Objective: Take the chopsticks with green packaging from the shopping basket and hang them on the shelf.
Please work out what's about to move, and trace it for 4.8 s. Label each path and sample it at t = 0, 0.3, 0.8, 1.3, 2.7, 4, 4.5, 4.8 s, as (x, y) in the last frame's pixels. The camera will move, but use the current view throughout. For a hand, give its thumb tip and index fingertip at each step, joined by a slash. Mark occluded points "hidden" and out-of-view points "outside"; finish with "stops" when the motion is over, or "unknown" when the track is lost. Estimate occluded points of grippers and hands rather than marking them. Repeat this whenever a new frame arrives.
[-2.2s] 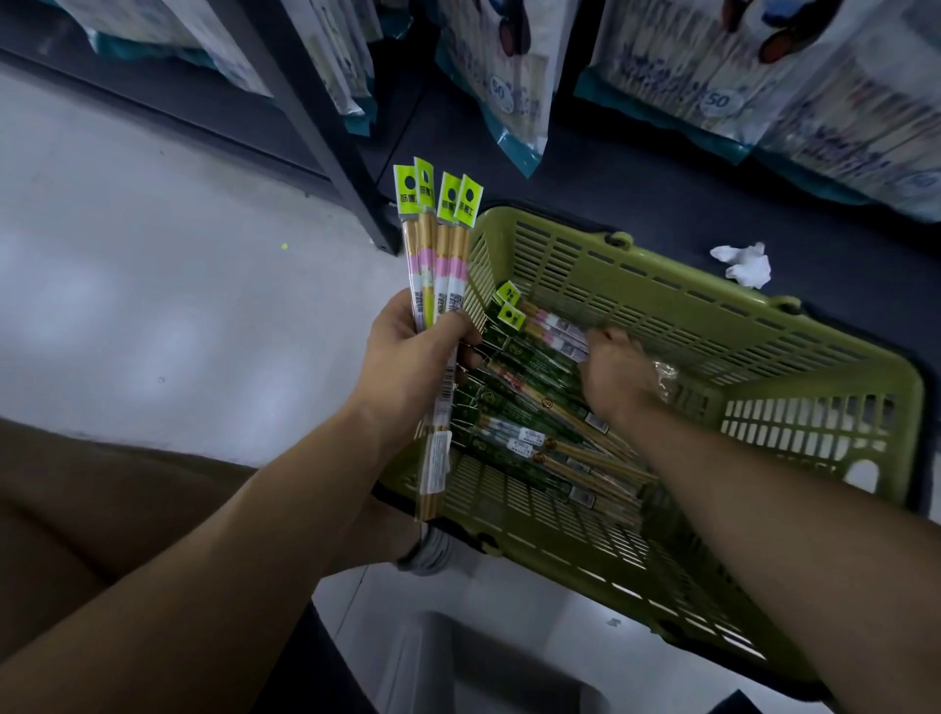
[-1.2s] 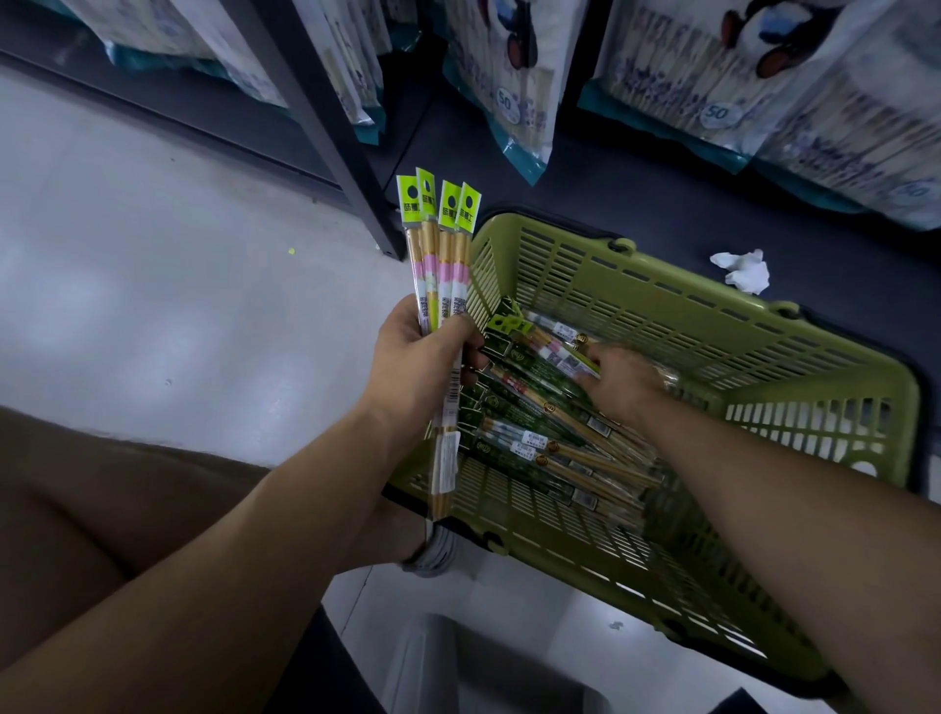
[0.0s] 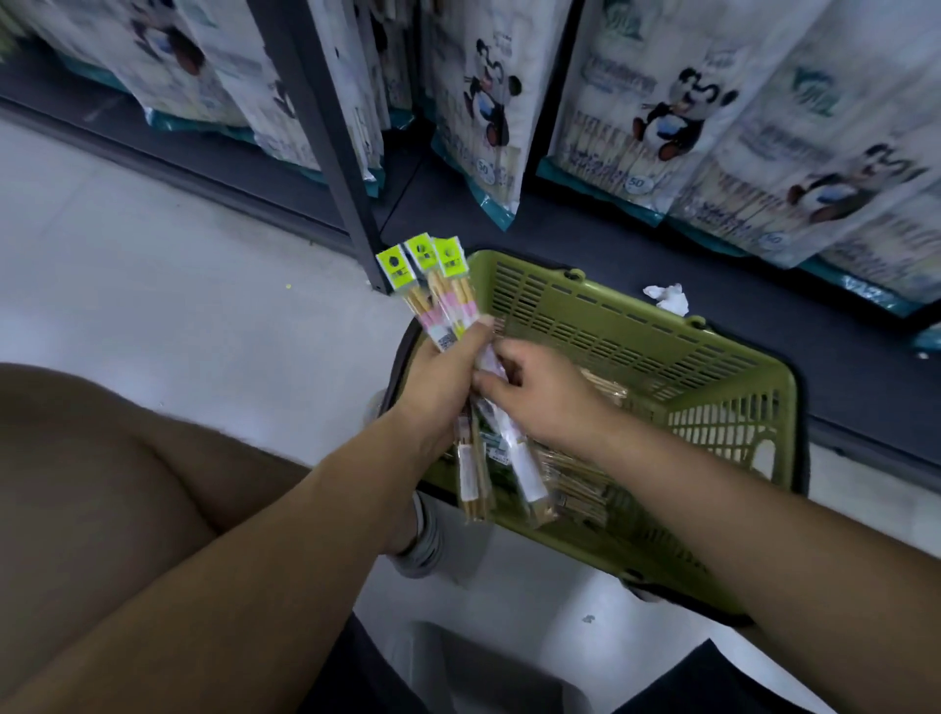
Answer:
bunch of lime-tagged chopstick packs: (462, 371) (459, 349) outside hidden hidden hidden outside hidden
left hand: (490, 326)/(492, 332) (481, 297)/(480, 315) outside unknown
right hand: (471, 373)/(475, 375) (496, 341)/(497, 349) outside unknown

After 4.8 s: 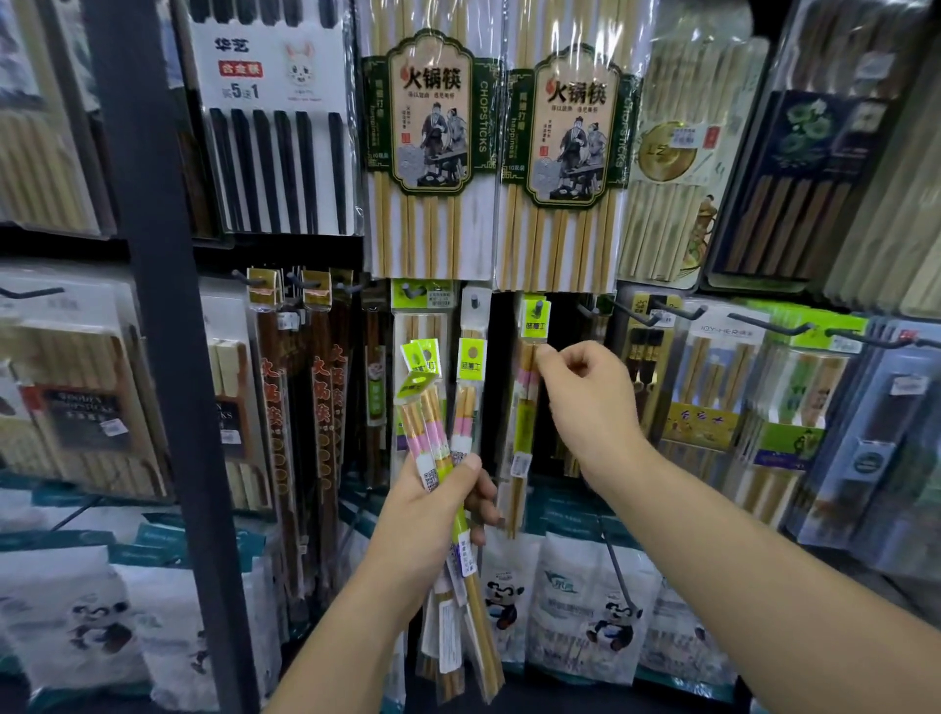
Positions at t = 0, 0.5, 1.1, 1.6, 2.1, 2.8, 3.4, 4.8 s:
lime-tagged chopstick pack: (459, 493) (511, 450) (532, 450) (520, 431) hidden hidden hidden hidden
lime-tagged chopstick pack: hidden hidden hidden (475, 512) (525, 451) (523, 446) (521, 436) hidden
lime-tagged chopstick pack: hidden hidden hidden hidden (458, 513) (458, 529) (482, 503) (518, 423)
left hand: (473, 457)/(480, 476) (465, 450)/(475, 463) (457, 448)/(462, 462) (477, 448)/(493, 444) (469, 449)/(486, 446) (473, 453)/(491, 441) (468, 443)/(496, 449) (447, 445)/(463, 460)
right hand: (543, 343)/(546, 372) (541, 328)/(531, 373) (542, 324)/(539, 378) (502, 370)/(492, 398) (547, 324)/(529, 350) (548, 329)/(543, 369) (517, 350)/(505, 372) (548, 341)/(545, 361)

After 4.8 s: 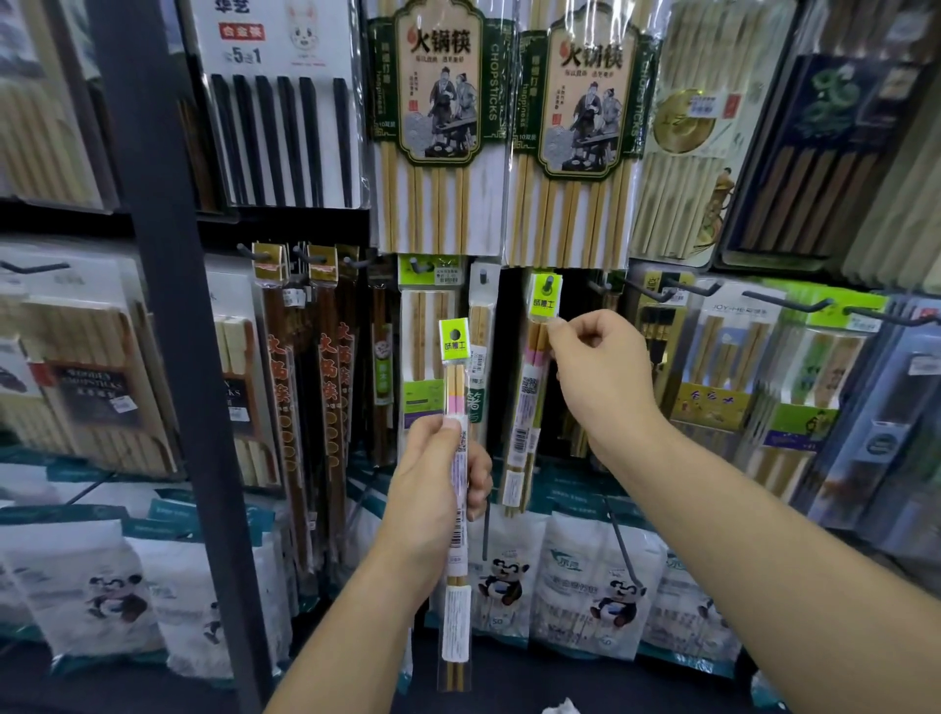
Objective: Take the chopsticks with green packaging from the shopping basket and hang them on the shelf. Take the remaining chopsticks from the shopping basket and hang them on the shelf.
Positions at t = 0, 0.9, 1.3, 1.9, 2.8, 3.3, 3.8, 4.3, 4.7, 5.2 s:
lime-tagged chopstick pack: (457, 501) (534, 435) (537, 424) (533, 403) (530, 395) (533, 384) hidden hidden hidden hidden
left hand: (455, 422)/(471, 437) (537, 391)/(546, 363) (531, 419)/(534, 389) (553, 308)/(533, 308) (536, 323)/(540, 313) (517, 548)/(499, 509) outside outside outside outside
right hand: (558, 318)/(555, 338) (558, 282)/(558, 334) (555, 298)/(559, 354) (567, 319)/(558, 296) (546, 329)/(530, 316) (541, 552)/(532, 549) outside outside outside outside

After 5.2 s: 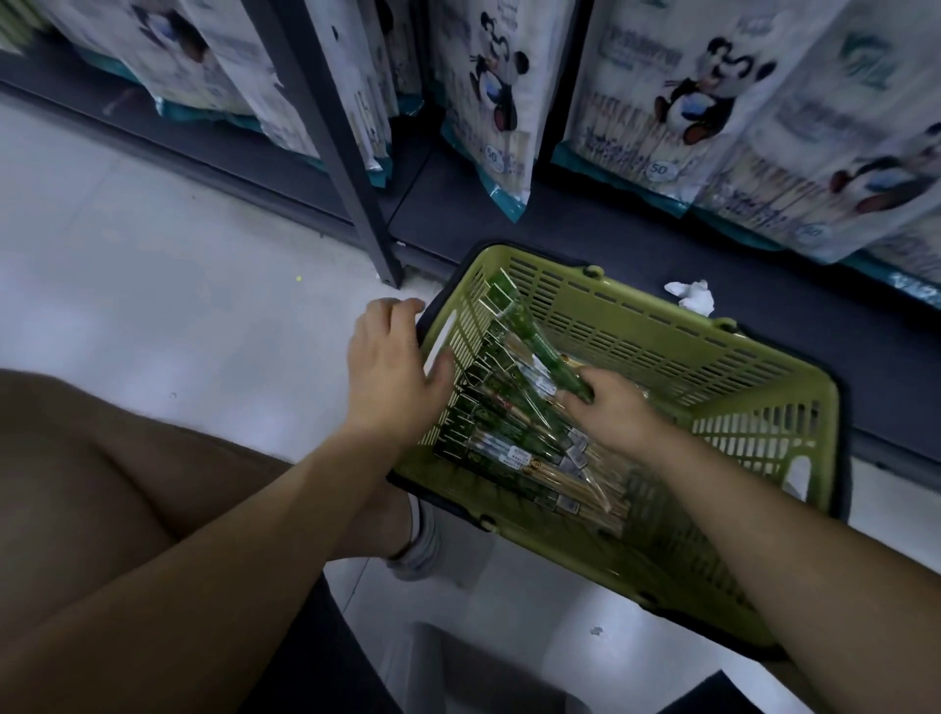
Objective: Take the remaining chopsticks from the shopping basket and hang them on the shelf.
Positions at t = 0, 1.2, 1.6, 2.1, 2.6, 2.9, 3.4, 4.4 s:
bunch of dark green chopstick packs: (566, 386) (408, 341) (420, 347) (481, 371) (446, 365) (417, 357) (423, 351) (444, 366)
handful of dark green chopstick packs: hidden (548, 433) (562, 409) (503, 378) hidden hidden hidden hidden
handful of dark green chopstick packs: hidden hidden hidden hidden hidden (559, 407) (551, 408) (563, 381)
left hand: (445, 346)/(421, 312) (438, 313)/(425, 336) (451, 316)/(437, 337) (512, 333)/(513, 331) (478, 325)/(473, 330) (446, 318)/(437, 330) (452, 313)/(444, 328) (475, 324)/(464, 334)
right hand: (555, 391)/(561, 399) (539, 435)/(550, 420) (541, 411)/(551, 410) (479, 372)/(504, 395) (482, 372)/(491, 359) (555, 420)/(562, 380) (551, 412)/(555, 407) (557, 396)/(563, 401)

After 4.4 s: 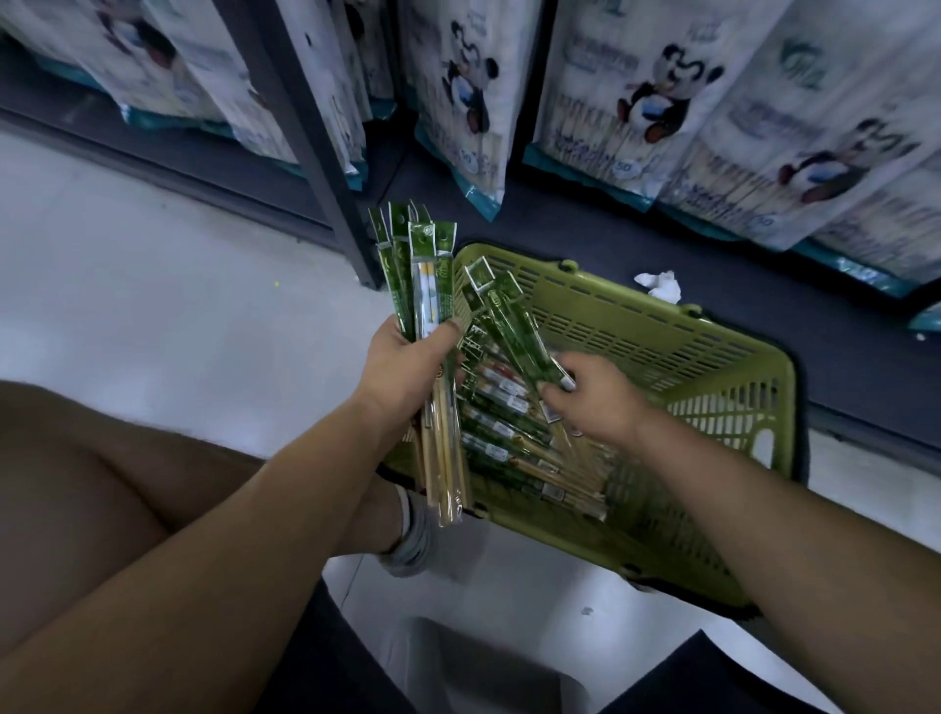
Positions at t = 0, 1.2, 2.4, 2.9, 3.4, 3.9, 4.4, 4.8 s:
bunch of dark green chopstick packs: (431, 361) outside hidden hidden hidden hidden hidden hidden
left hand: (458, 319)/(448, 329) outside unknown

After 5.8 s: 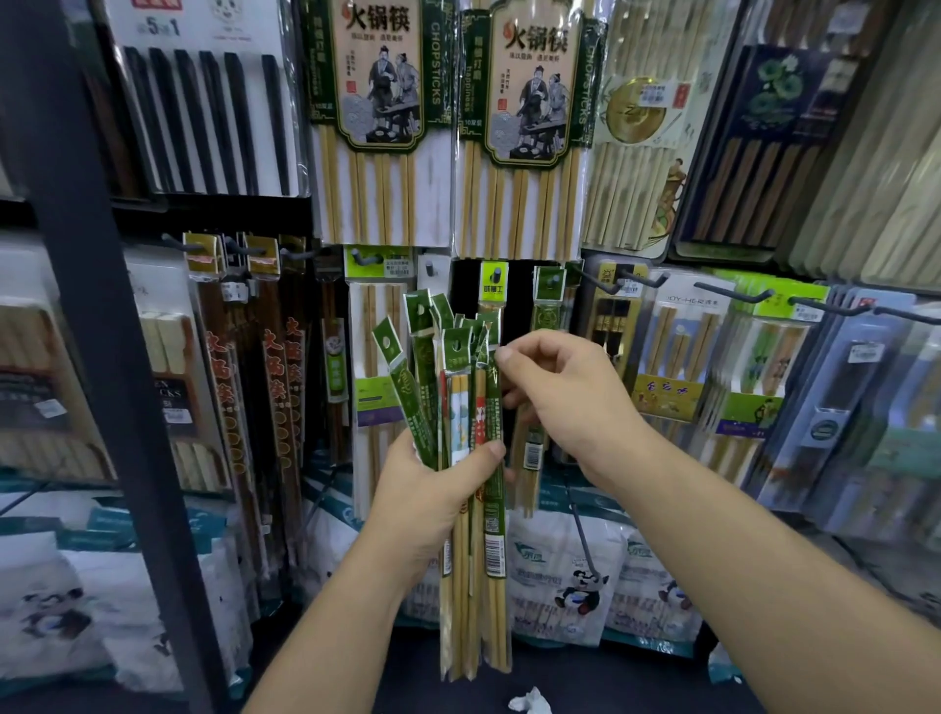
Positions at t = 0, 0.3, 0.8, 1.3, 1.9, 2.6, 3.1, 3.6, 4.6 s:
bunch of dark green chopstick packs: (462, 486) (455, 486) (453, 489) (455, 491) (463, 493) (454, 493) (451, 492) (454, 492) (441, 497)
dark green chopstick pack: (494, 493) (503, 481) (543, 435) (546, 429) (533, 389) hidden hidden hidden hidden
dark green pack of red-banded chopsticks: hidden hidden (472, 494) (475, 495) (493, 500) (532, 433) (530, 432) (523, 413) hidden
dark green chopstick pack: hidden hidden hidden hidden hidden hidden hidden (475, 495) (535, 428)
left hand: (496, 447)/(482, 425) (496, 446)/(476, 423) (484, 446)/(467, 440) (489, 448)/(471, 441) (506, 452)/(487, 431) (489, 452)/(472, 444) (485, 450)/(469, 440) (491, 454)/(472, 443) (473, 447)/(467, 444)
right hand: (500, 346)/(494, 363) (518, 337)/(508, 354) (564, 290)/(557, 327) (561, 295)/(555, 334) (484, 370)/(493, 397) (557, 295)/(542, 323) (555, 295)/(541, 325) (546, 333)/(541, 365) (564, 285)/(552, 309)

